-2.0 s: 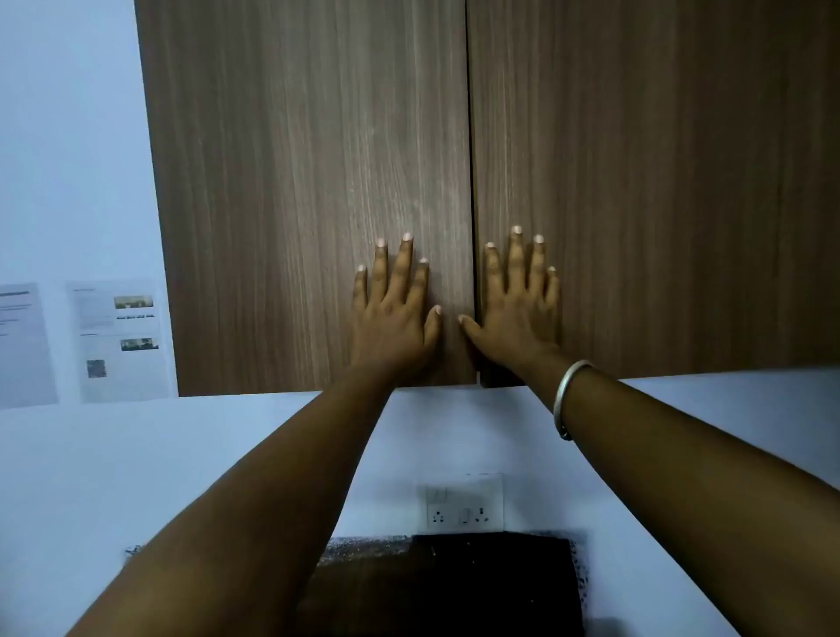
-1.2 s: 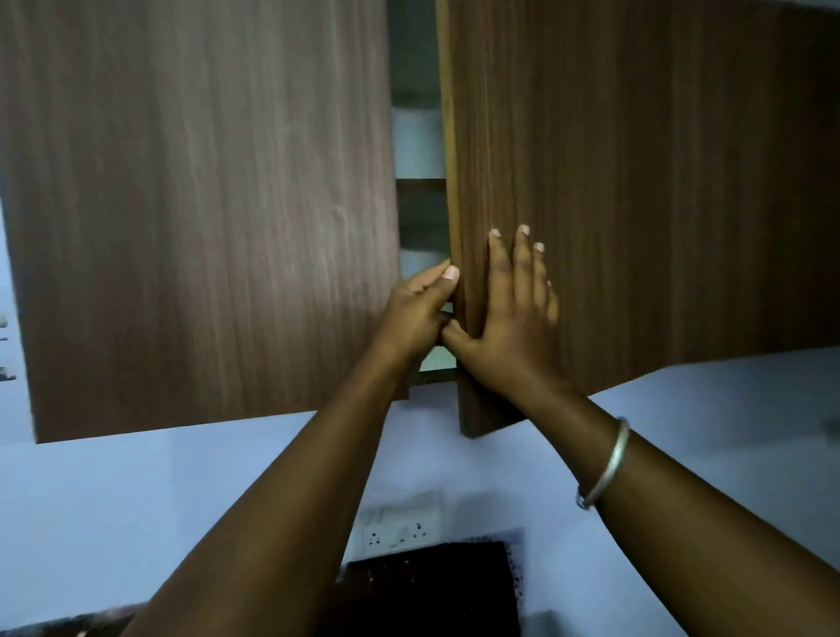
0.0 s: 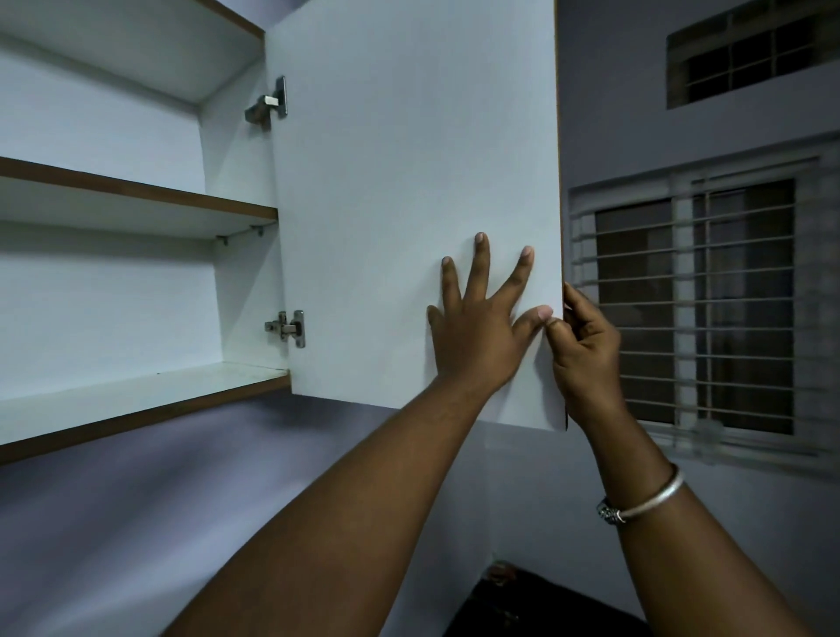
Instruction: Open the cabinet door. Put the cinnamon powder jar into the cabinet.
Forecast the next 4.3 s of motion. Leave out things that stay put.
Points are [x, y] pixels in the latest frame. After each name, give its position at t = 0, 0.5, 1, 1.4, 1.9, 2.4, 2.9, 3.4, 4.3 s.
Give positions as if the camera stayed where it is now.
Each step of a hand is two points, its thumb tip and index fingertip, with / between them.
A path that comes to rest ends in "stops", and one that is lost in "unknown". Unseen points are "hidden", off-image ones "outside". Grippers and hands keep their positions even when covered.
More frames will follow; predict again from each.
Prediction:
right-hinged wooden cabinet door: [417, 204] [419, 209] [362, 235] [362, 235] hidden hidden hidden hidden hidden
left hand: [551, 305]/[520, 243] [517, 305]/[502, 254] [109, 343]/[97, 281] outside outside unknown
right hand: [547, 315]/[553, 276] [526, 309]/[572, 253] [106, 353]/[109, 299] outside outside unknown

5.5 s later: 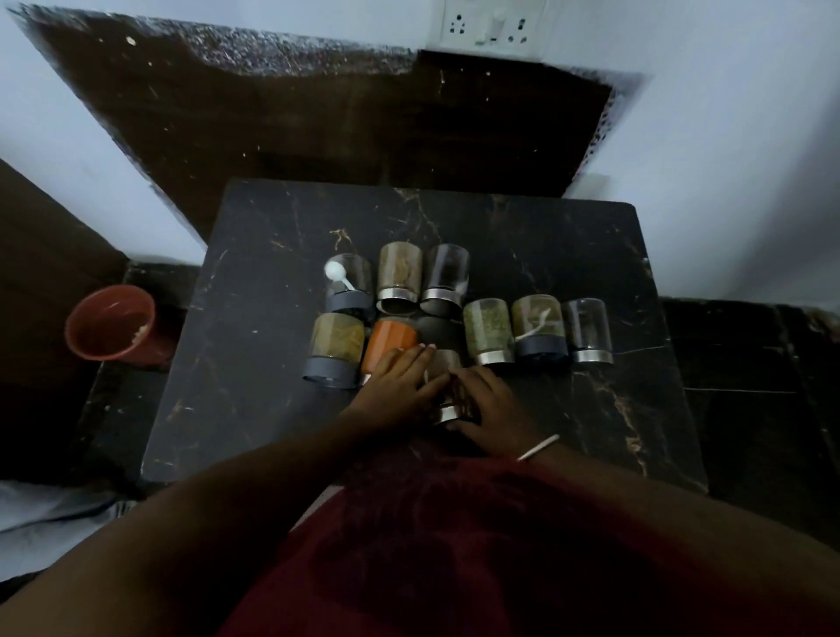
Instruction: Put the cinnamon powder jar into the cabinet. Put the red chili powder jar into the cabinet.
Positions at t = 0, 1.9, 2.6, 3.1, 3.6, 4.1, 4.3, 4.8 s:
cinnamon jar with silver lid: [448, 386] hidden outside outside outside stops

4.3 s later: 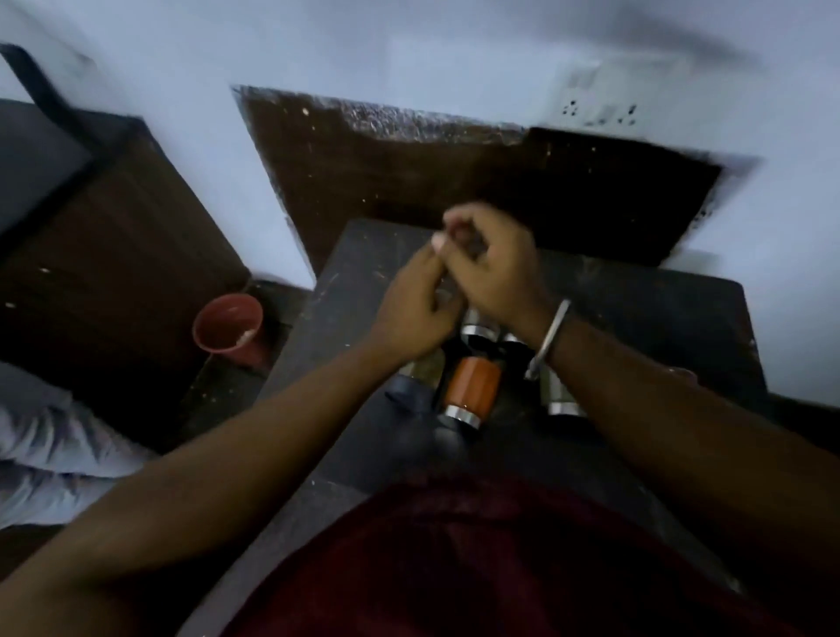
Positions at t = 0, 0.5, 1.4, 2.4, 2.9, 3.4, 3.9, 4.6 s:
red chili powder jar: [470, 393] [477, 382] [532, 302] [706, 74] outside hidden outside outside
left hand: [459, 289]/[465, 254] [475, 423]/[476, 400] [503, 289]/[525, 277] [558, 70]/[563, 17] outside unknown
right hand: [440, 237]/[447, 226] [462, 374]/[498, 354] [538, 365]/[557, 334] [649, 170]/outside [719, 13]/outside unknown

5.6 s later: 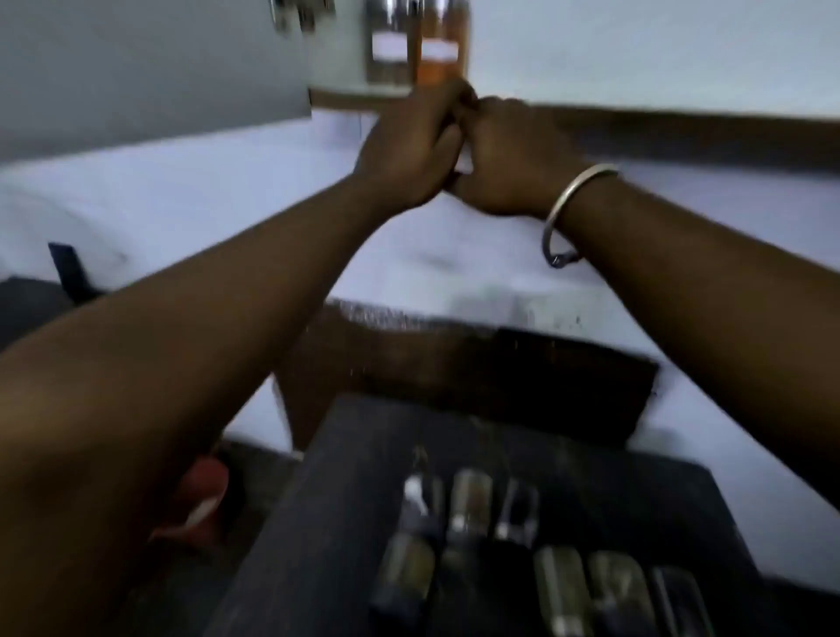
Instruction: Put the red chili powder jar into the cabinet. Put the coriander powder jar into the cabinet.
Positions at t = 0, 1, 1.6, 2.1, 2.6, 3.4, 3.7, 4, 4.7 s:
coriander powder jar with gray lid: [403, 578] [406, 593] [428, 578] [473, 555] [505, 488] [557, 196] outside outside [494, 51]
left hand: [445, 133]/[460, 118] [396, 580]/[382, 556] [409, 537]/[423, 573] [450, 545]/[446, 591] [467, 448]/[500, 457] [509, 116]/[547, 142] outside [448, 66]/[429, 100] [449, 66]/[429, 101]
right hand: [438, 173]/[445, 139] [420, 618]/[441, 569] [444, 532]/[435, 552] [494, 486]/[468, 497] [554, 432]/[488, 448] [591, 198]/[663, 22] outside [489, 21]/outside [487, 71]/[513, 28]

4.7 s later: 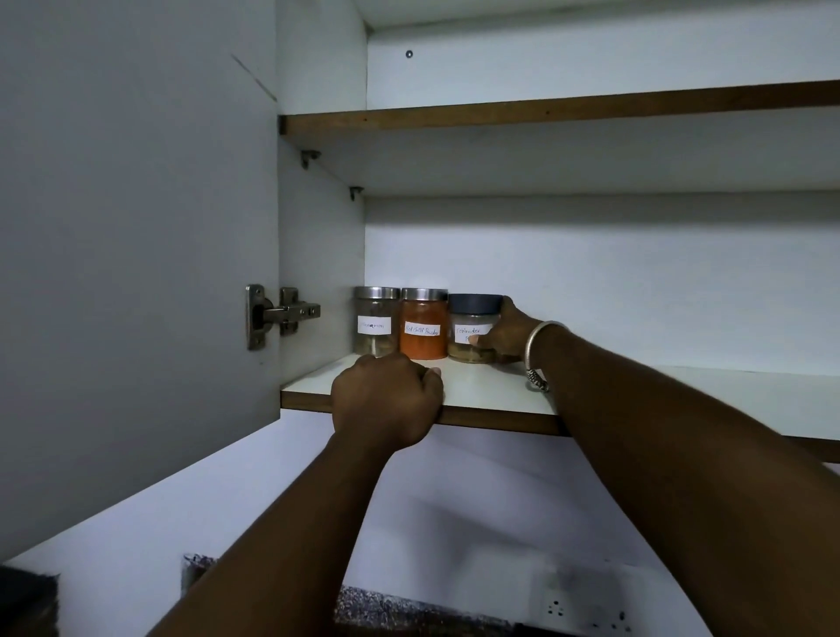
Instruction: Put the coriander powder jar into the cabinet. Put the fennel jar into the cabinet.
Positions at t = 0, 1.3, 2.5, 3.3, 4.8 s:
coriander powder jar with gray lid: [474, 327] hidden hidden hidden [490, 315]
fennel jar with silver lid: outside outside hidden hidden [542, 321]
left hand: [433, 362]/[413, 386] outside outside outside [502, 354]/[502, 366]
right hand: [470, 345]/[489, 308] outside unknown

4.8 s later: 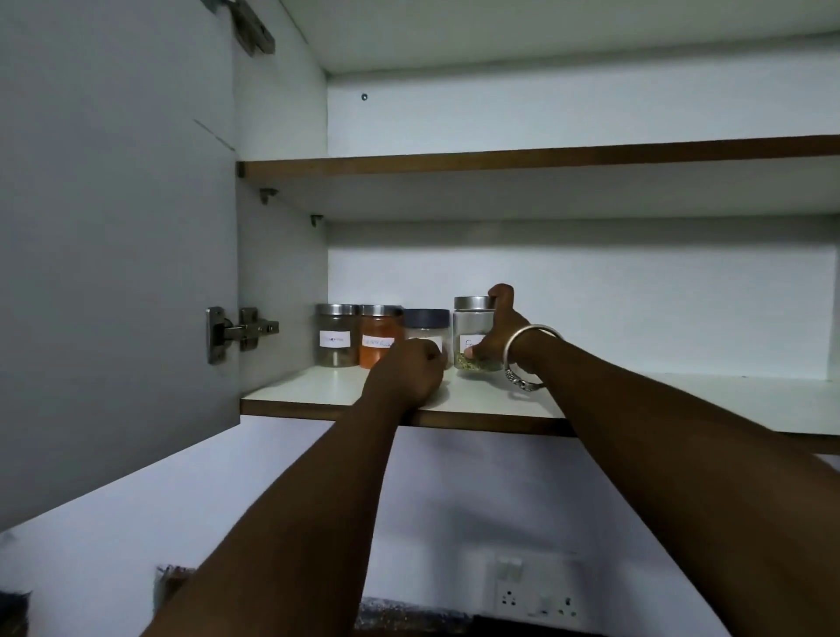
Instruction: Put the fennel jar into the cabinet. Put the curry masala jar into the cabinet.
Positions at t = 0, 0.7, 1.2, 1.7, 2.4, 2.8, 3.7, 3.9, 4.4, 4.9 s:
left hand: [439, 362]/[441, 373] [436, 361]/[445, 378] [432, 355]/[436, 374] outside outside outside outside outside outside outside/[654, 527]
right hand: [471, 358]/[489, 300] [466, 351]/[489, 294] [514, 400]/[510, 380] outside outside outside outside outside outside outside/[831, 548]

